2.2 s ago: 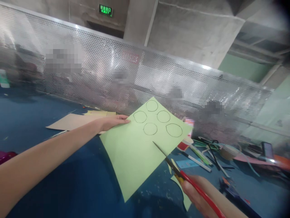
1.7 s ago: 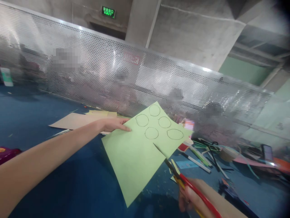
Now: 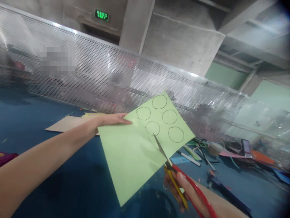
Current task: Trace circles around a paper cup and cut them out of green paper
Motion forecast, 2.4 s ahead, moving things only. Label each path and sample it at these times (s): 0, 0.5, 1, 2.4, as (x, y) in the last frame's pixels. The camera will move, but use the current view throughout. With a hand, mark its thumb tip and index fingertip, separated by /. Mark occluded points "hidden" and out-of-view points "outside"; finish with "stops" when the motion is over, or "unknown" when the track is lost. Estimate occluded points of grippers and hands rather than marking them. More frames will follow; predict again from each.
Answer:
red and yellow scissors: (173, 169) (171, 172) (171, 172) (150, 150)
green paper with traced circles: (144, 140) (144, 146) (144, 146) (131, 137)
left hand: (133, 124)/(137, 120) (132, 127)/(138, 124) (131, 127)/(137, 126) (120, 126)/(124, 124)
right hand: (175, 167)/(166, 186) (170, 168)/(176, 198) (169, 167)/(173, 194) (142, 145)/(151, 158)

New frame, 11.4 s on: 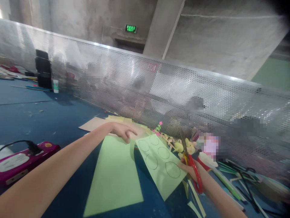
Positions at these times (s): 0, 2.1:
green paper with traced circles: (161, 163) (159, 135)
large blank green paper piece: (116, 176) (117, 137)
left hand: (129, 144)/(137, 135) (150, 139)/(149, 137)
right hand: (178, 164)/(181, 164) (181, 152)/(180, 162)

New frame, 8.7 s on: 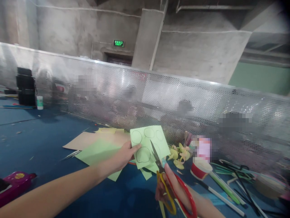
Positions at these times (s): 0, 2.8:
green paper with traced circles: (148, 145) (148, 162)
left hand: (143, 144)/(144, 141) (149, 157)/(150, 152)
right hand: (162, 160)/(165, 190) (159, 166)/(156, 196)

